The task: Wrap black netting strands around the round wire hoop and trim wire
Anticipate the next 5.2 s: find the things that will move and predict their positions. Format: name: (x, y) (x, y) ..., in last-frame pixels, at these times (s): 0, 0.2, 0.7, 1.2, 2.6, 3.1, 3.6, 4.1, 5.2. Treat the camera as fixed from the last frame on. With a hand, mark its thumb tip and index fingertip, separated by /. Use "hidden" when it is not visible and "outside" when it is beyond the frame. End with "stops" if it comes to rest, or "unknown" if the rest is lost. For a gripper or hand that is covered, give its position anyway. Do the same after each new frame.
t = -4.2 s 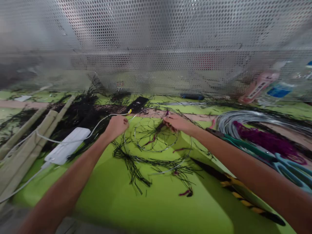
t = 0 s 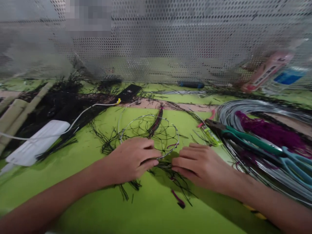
small wire hoop with black netting: (150, 136) (149, 132) (152, 134) (155, 132) (156, 135) (154, 134) (152, 131) (155, 133) (160, 137)
left hand: (156, 160)/(158, 159) (162, 155)/(165, 148) (153, 156)/(155, 155) (156, 153)/(158, 155) (158, 159)/(156, 158) (156, 157)/(158, 154) (141, 151)/(144, 157) (134, 147)/(136, 153) (158, 154)/(164, 158)
right hand: (174, 167)/(176, 169) (173, 167)/(174, 169) (173, 165)/(174, 166) (172, 162)/(172, 164) (176, 159)/(172, 162) (174, 160)/(171, 161) (173, 158)/(171, 153) (173, 158)/(167, 147) (174, 160)/(174, 159)

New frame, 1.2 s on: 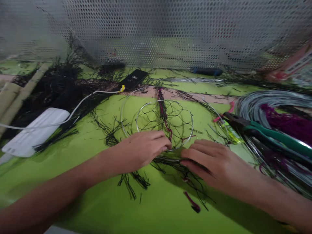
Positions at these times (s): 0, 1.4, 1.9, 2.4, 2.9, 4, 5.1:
small wire hoop with black netting: (164, 125) (167, 128) (164, 127) (161, 124) (166, 126) (172, 130) (169, 127)
large bare wire hoop: (163, 122) (164, 121) (166, 121) (166, 122) (170, 122) (170, 122) (172, 121)
left hand: (166, 148)/(167, 150) (169, 156)/(167, 154) (167, 154)/(168, 150) (149, 146)/(152, 152) (141, 141)/(143, 148) (170, 151)/(176, 155) (176, 153)/(173, 155)
right hand: (185, 160)/(185, 161) (190, 157)/(186, 160) (188, 158)/(185, 159) (187, 156)/(185, 150) (186, 155)/(180, 143) (188, 158)/(188, 156) (188, 153)/(188, 153)

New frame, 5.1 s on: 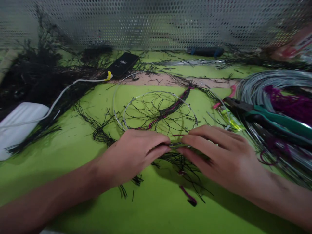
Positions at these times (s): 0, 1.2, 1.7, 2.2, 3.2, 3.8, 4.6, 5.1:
small wire hoop with black netting: (160, 118) (156, 118) (155, 112) (154, 115) stops
large bare wire hoop: (164, 111) (161, 113) (164, 104) (156, 110) stops
green-handled cutting pliers: (262, 114) (262, 114) (262, 114) (262, 114) (262, 114) (262, 114) (251, 112) (245, 117)
thin straight wire piece: hidden hidden hidden hidden (174, 63) outside hidden hidden
left hand: (169, 146)/(166, 149) (166, 150)/(164, 156) (161, 140)/(161, 140) (153, 143)/(155, 141) (147, 141)/(156, 140) (151, 144)/(159, 139) unknown
right hand: (182, 146)/(183, 146) (177, 150)/(176, 150) (237, 113)/(220, 111) unknown

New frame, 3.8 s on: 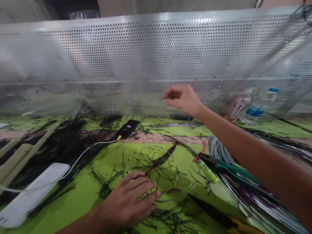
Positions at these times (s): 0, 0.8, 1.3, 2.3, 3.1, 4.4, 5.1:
green-handled cutting pliers: (222, 168) (226, 166) (219, 172) (198, 188) (199, 192) (192, 193) (197, 193)
thin straight wire piece: (166, 99) (198, 161) (184, 143) (177, 180) (183, 180) (182, 182) (182, 184)
left hand: (154, 199)/(160, 193) (188, 184)/(198, 184) (171, 173)/(185, 172) (184, 194)/(185, 215) (186, 192)/(189, 200) (181, 194)/(179, 213) (179, 192)/(193, 209)
right hand: (163, 101)/(163, 102) (232, 175)/(243, 172) unknown

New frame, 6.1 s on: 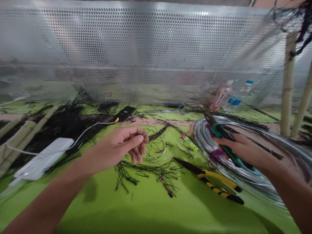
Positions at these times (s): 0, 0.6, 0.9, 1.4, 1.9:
green-handled cutting pliers: (222, 138) (215, 143) stops
thin straight wire piece: (147, 135) (168, 142) (171, 148) (131, 148) (104, 160)
left hand: (146, 138)/(146, 147) (163, 149)/(164, 156) (167, 152)/(173, 157) (138, 152)/(134, 156) (87, 160)/(85, 163)
right hand: (214, 139)/(221, 146) (172, 143)/(170, 147) (173, 143)/(177, 153) (136, 144)/(135, 150) (107, 157)/(110, 155)

